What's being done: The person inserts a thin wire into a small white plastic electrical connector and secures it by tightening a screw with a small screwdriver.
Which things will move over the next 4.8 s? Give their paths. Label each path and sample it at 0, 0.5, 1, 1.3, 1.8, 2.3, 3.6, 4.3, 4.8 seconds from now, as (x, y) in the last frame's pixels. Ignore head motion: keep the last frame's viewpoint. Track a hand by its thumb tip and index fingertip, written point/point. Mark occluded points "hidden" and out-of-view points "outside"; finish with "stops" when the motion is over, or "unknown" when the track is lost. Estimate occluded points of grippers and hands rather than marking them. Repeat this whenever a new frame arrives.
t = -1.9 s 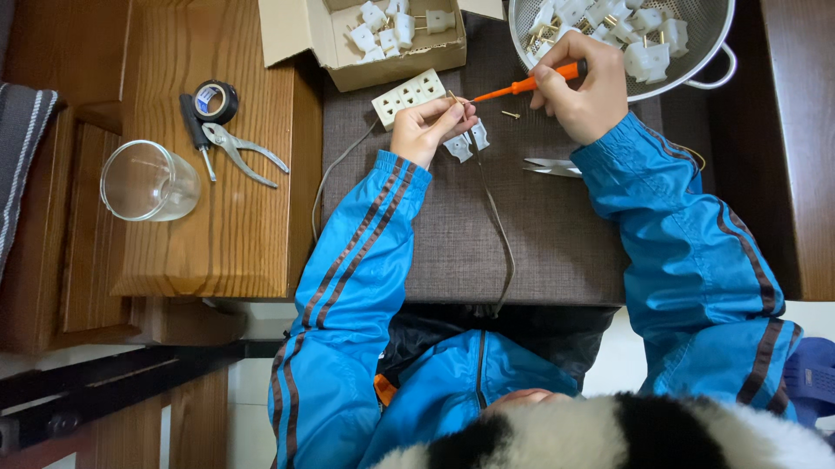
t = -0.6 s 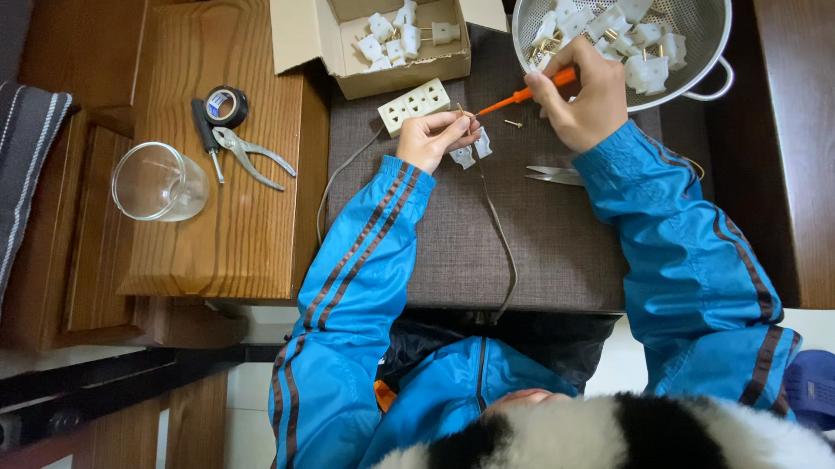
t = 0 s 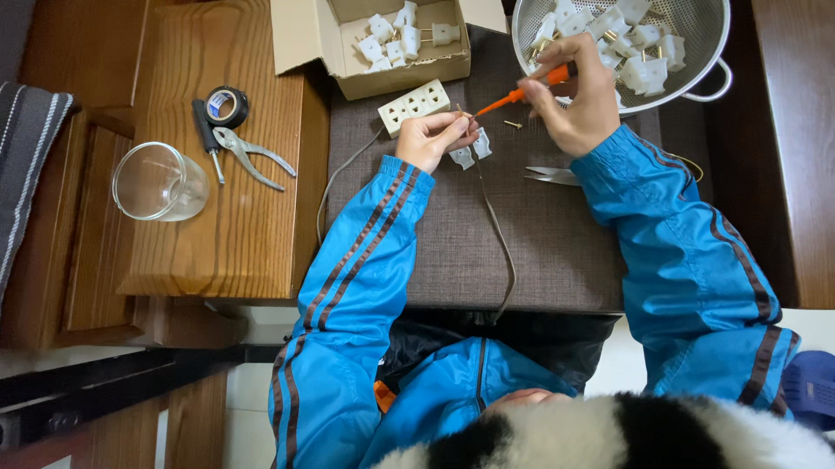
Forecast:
right hand: (523, 78)/(545, 60) (520, 84)/(548, 81) (518, 89)/(541, 81) (519, 88)/(538, 85) (516, 101)/(533, 91) (519, 93)/(538, 90) (516, 93)/(539, 93) (516, 93)/(541, 94) (525, 88)/(526, 77)

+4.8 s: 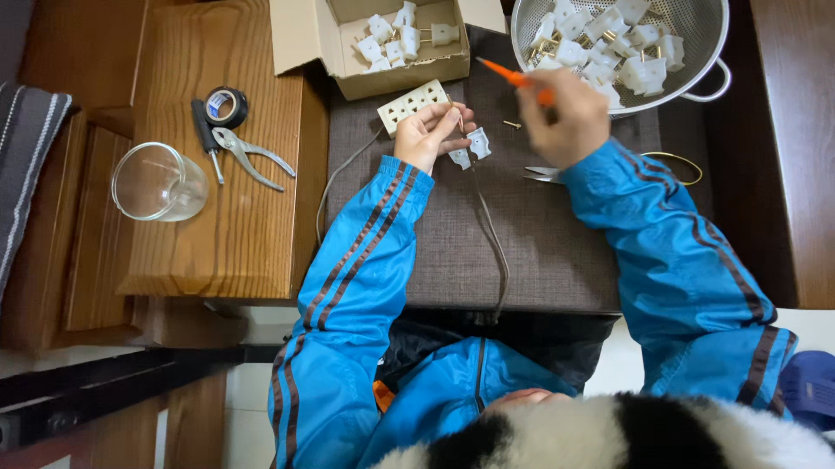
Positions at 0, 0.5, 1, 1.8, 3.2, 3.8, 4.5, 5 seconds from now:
orange screwdriver: (522, 81) (502, 94) stops
grey electrical cord with brass pin: (488, 216) (489, 216) (493, 215) (497, 216) (465, 215) (460, 216) (454, 221) (449, 222)
left hand: (457, 113)/(464, 110) (456, 109)/(463, 107) (472, 116)/(478, 104) (475, 121)/(472, 94) (478, 129)/(484, 118) (470, 116)/(468, 113) (474, 128)/(478, 136) (473, 134)/(479, 143)
right hand: (523, 88)/(524, 78) (515, 114)/(507, 106) (481, 128)/(475, 143) (473, 136)/(479, 137) (485, 114)/(497, 105) (486, 119)/(493, 125) (484, 124)/(482, 118) (488, 129)/(484, 125)

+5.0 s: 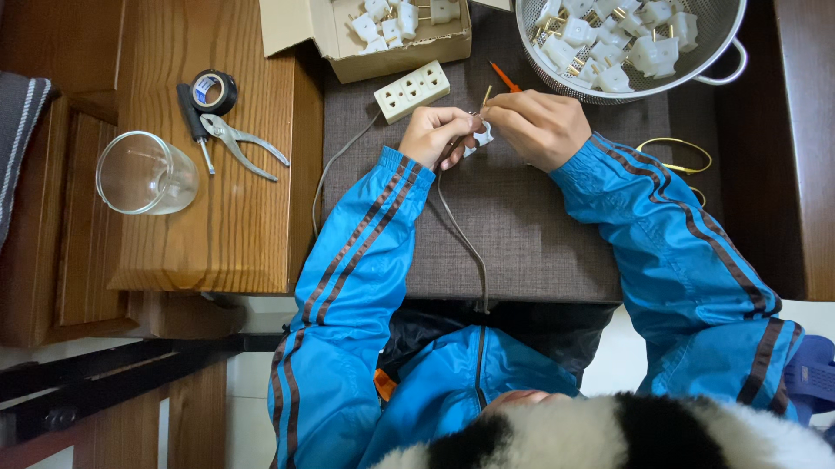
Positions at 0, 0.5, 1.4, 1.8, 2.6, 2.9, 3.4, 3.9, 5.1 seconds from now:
grey electrical cord with brass pin: (450, 214) (459, 212) (457, 212) (460, 212) stops
right hand: (492, 116)/(487, 112) (491, 109)/(492, 110) (488, 114)/(484, 111) (490, 111)/(492, 118) (493, 114)/(493, 115) (491, 107)/(495, 119) (494, 117)/(494, 117) (488, 120)/(490, 112) (504, 124)/(501, 123)

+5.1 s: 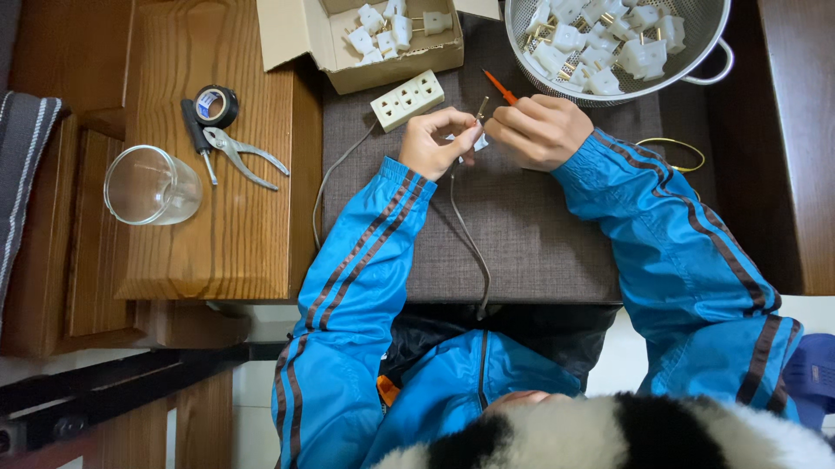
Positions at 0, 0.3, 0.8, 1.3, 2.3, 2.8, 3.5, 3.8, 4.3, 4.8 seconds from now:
right hand: (495, 128)/(493, 128) (487, 114)/(488, 129) (483, 122)/(481, 115) (490, 118)/(487, 122) (488, 119)/(487, 120) (487, 116)/(492, 129) (484, 122)/(488, 133) (488, 121)/(486, 118) (490, 124)/(491, 134) (488, 127)/(488, 115)

